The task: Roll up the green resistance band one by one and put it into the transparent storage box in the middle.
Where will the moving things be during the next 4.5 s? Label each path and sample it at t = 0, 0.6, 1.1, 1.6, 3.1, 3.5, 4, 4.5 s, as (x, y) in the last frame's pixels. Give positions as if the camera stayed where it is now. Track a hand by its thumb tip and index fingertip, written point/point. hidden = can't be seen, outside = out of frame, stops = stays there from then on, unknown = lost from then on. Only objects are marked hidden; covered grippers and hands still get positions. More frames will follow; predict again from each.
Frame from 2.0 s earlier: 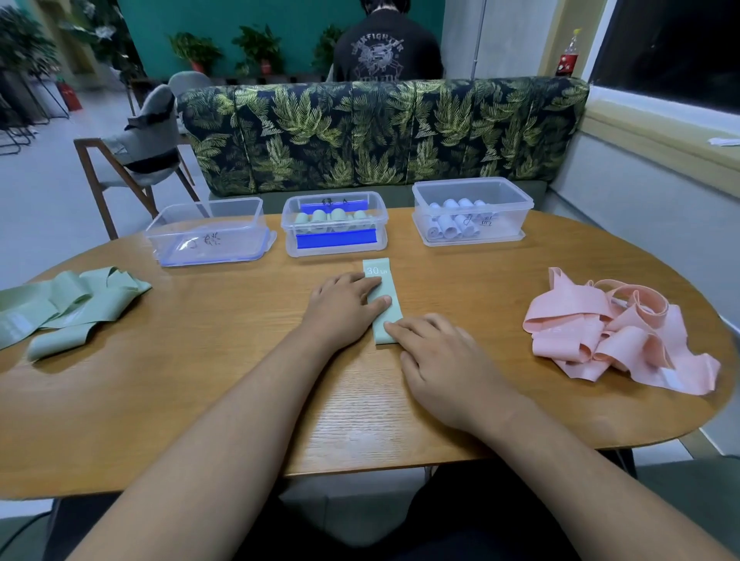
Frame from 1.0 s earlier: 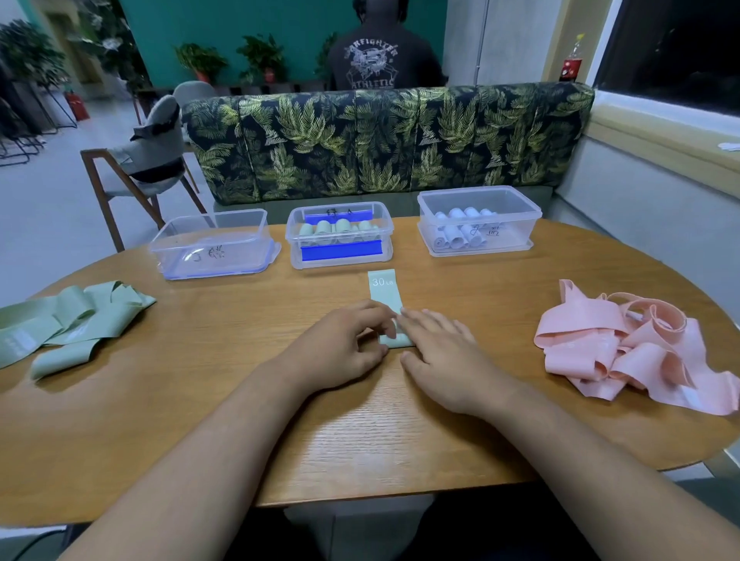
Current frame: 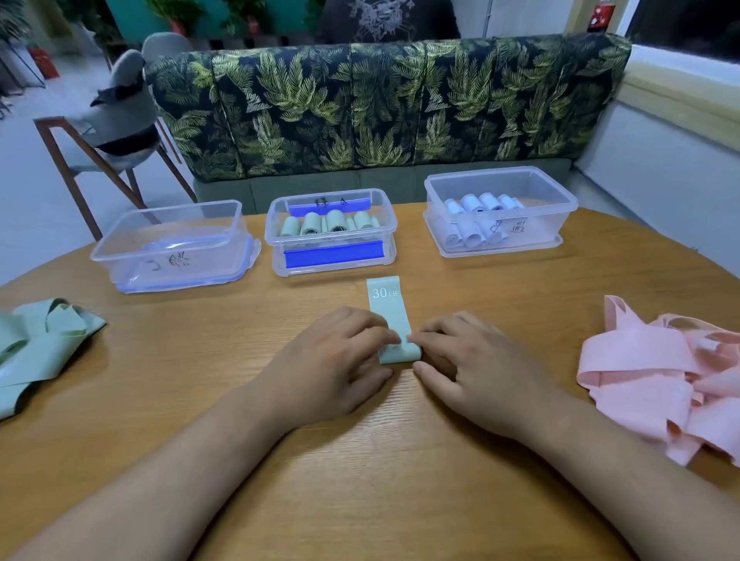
green resistance band: (392, 319) (389, 311) (387, 303) (387, 296) (385, 278) (370, 271) (376, 273) (376, 272)
left hand: (389, 369)/(393, 340) (385, 361)/(386, 330) (375, 344)/(382, 318) (381, 328)/(380, 308) (376, 289)/(374, 273) (364, 277)/(361, 248) (360, 279)/(375, 257) (376, 285)/(366, 252)
right hand: (417, 361)/(407, 341) (432, 354)/(411, 335) (424, 320)/(404, 318) (434, 324)/(409, 312) (413, 315)/(397, 287) (385, 288)/(381, 268) (378, 282)/(380, 267) (392, 273)/(379, 267)

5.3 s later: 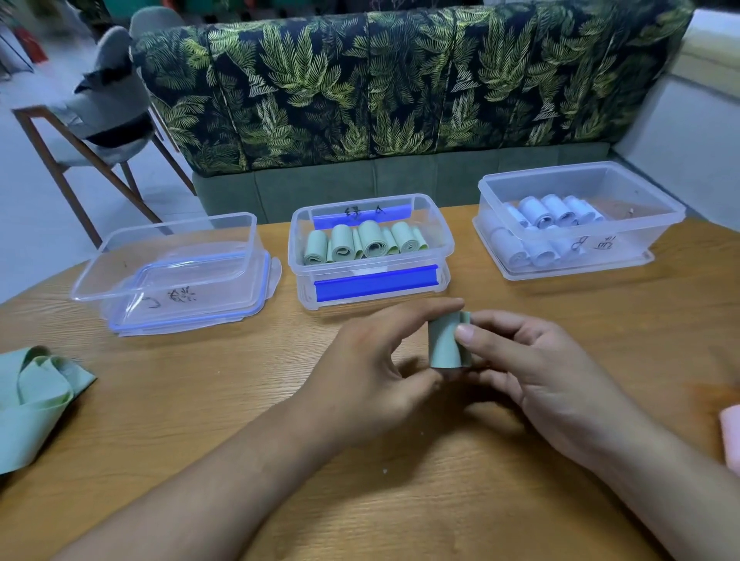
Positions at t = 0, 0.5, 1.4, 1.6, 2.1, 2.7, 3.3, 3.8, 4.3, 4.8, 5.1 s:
green resistance band: (447, 340) (374, 258) hidden hidden hidden (307, 276) stops
green resistance band: (38, 403) (38, 403) (38, 403) (38, 403) (38, 403) (38, 403) (33, 425) (41, 412) (223, 404) (374, 451) (365, 434)
left hand: (434, 365)/(453, 296) (334, 308)/(320, 250) (281, 309)/(291, 261) (283, 311)/(294, 262) (284, 312)/(293, 260) (254, 326)/(269, 278) outside outside (33, 497)/(50, 457) (311, 467)/(341, 417) (256, 479)/(278, 441)
right hand: (460, 334)/(444, 329) (368, 263)/(374, 236) (325, 260)/(335, 263) (330, 258)/(339, 257) (321, 257)/(339, 247) (301, 248)/(319, 259) (45, 455)/(30, 417) (67, 411)/(66, 408) (300, 424)/(296, 418) (469, 499)/(450, 524) (492, 477)/(451, 471)

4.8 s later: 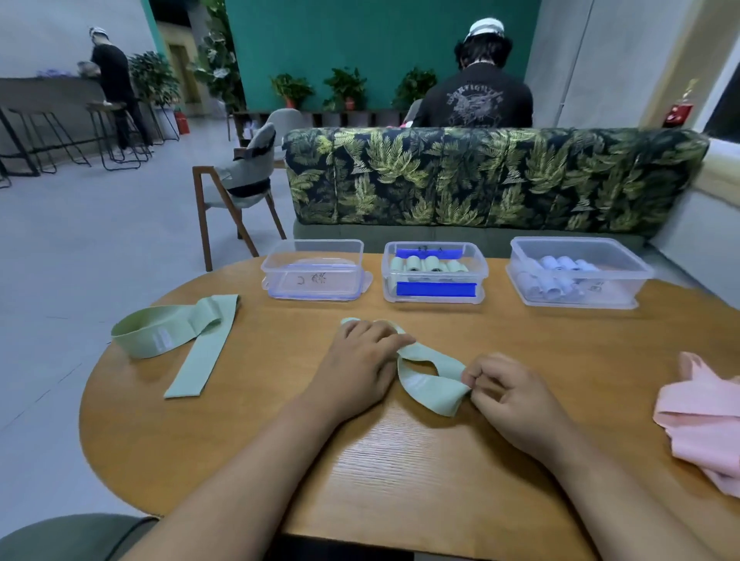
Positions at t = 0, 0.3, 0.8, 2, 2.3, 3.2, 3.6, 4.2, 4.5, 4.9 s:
green resistance band: (425, 372) (425, 355) (425, 384) (420, 358) (433, 398) stops
left hand: (393, 362)/(412, 341) (368, 354)/(383, 335) (354, 385)/(383, 375) (336, 350)/(348, 351) (350, 350)/(362, 362) (409, 395)/(414, 360) (408, 398)/(413, 362) (435, 468)/(438, 451) (441, 480)/(440, 466) (443, 468)/(441, 466)
right hand: (480, 393)/(468, 390) (494, 376)/(471, 369) (485, 363)/(469, 356) (505, 342)/(497, 331) (483, 367)/(467, 342) (461, 414)/(456, 382) (467, 411)/(457, 379) (475, 460)/(456, 447) (482, 477)/(461, 477) (465, 476)/(460, 468)

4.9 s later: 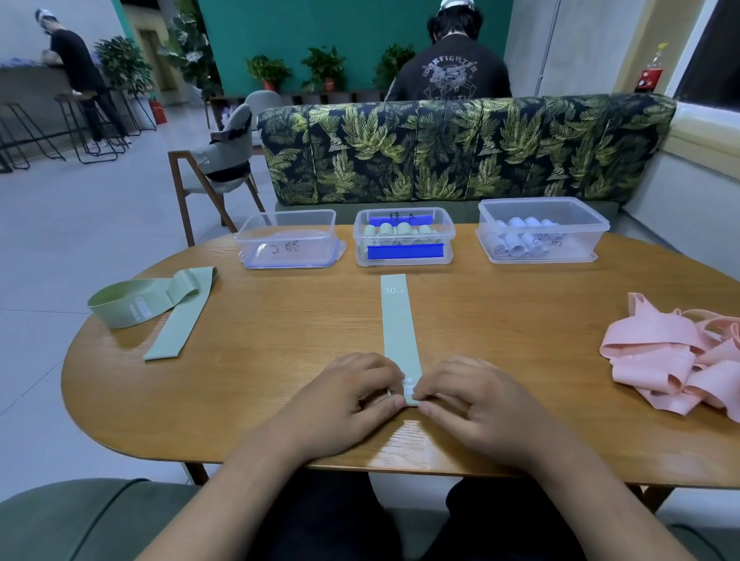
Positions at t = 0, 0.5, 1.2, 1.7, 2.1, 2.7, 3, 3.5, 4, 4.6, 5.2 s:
left hand: (402, 399)/(401, 399) (403, 401)/(399, 399) (403, 409)/(396, 407) (405, 413)/(401, 406) (405, 402)/(400, 400) (404, 409)/(406, 398) (405, 410)/(407, 395) (390, 396)/(404, 376) (395, 406)/(398, 394) (397, 403)/(403, 399) (400, 413)/(403, 403)

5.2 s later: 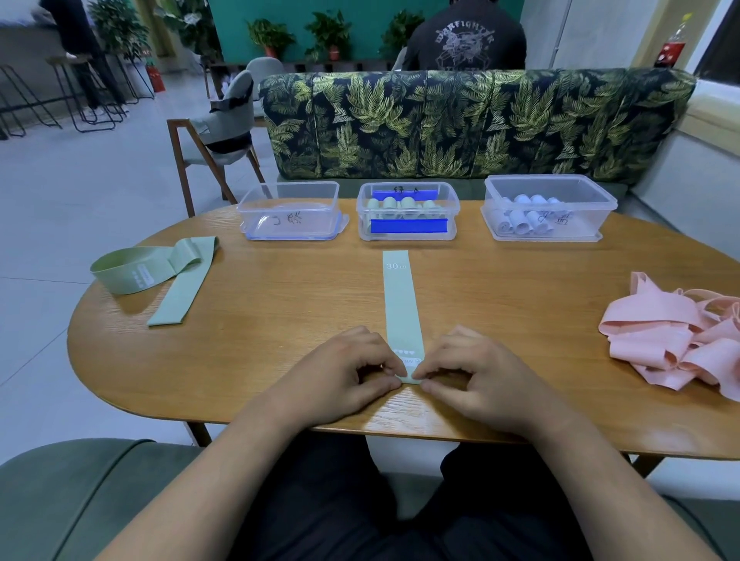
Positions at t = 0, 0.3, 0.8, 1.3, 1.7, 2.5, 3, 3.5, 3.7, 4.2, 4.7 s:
green resistance band: (401, 315) (402, 315) (402, 313) (402, 311) (402, 309) (401, 301) (400, 298) (400, 291) (400, 290) (400, 288) (400, 283)
left hand: (400, 381)/(403, 372) (399, 379)/(404, 373) (402, 372)/(403, 373) (399, 372)/(406, 364) (394, 366)/(403, 353) (395, 361)/(402, 322) (391, 362)/(405, 336) (396, 337)/(400, 307) (386, 336)/(397, 322) (383, 327)/(397, 312) (385, 327)/(402, 295)
right hand: (424, 384)/(418, 378) (421, 384)/(415, 378) (420, 374)/(416, 375) (424, 369)/(414, 368) (423, 362)/(409, 357) (437, 349)/(413, 336) (447, 345)/(423, 339) (436, 322)/(411, 317) (439, 322)/(412, 318) (444, 325)/(417, 321) (437, 321)/(412, 303)

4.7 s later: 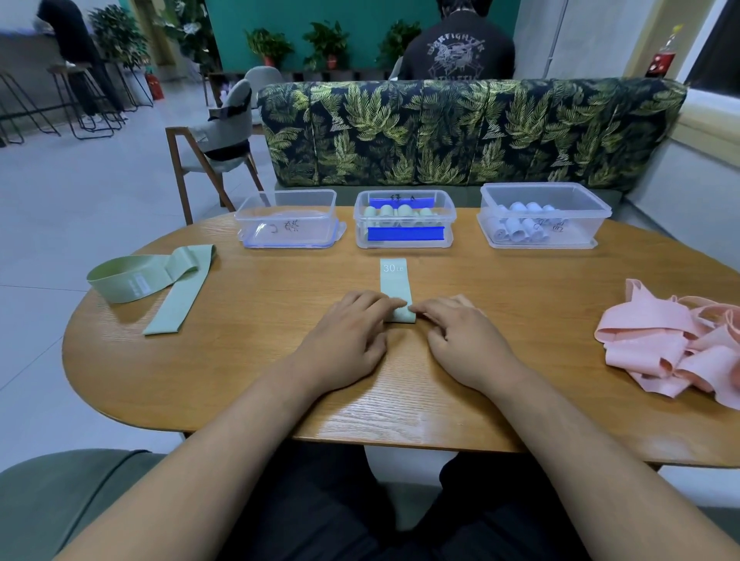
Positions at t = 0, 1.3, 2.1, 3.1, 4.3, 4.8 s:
green resistance band: (397, 291) (396, 277) (394, 277) (395, 269) (396, 261) (396, 254)
left hand: (382, 335)/(399, 304) (395, 301)/(399, 288) (379, 298)/(386, 285) (384, 279)/(385, 273) (390, 269)/(386, 260) (393, 255)/(389, 249)
right hand: (434, 329)/(409, 311) (414, 304)/(408, 289) (413, 301)/(406, 286) (418, 283)/(406, 276) (422, 267)/(407, 258) (418, 260)/(409, 244)

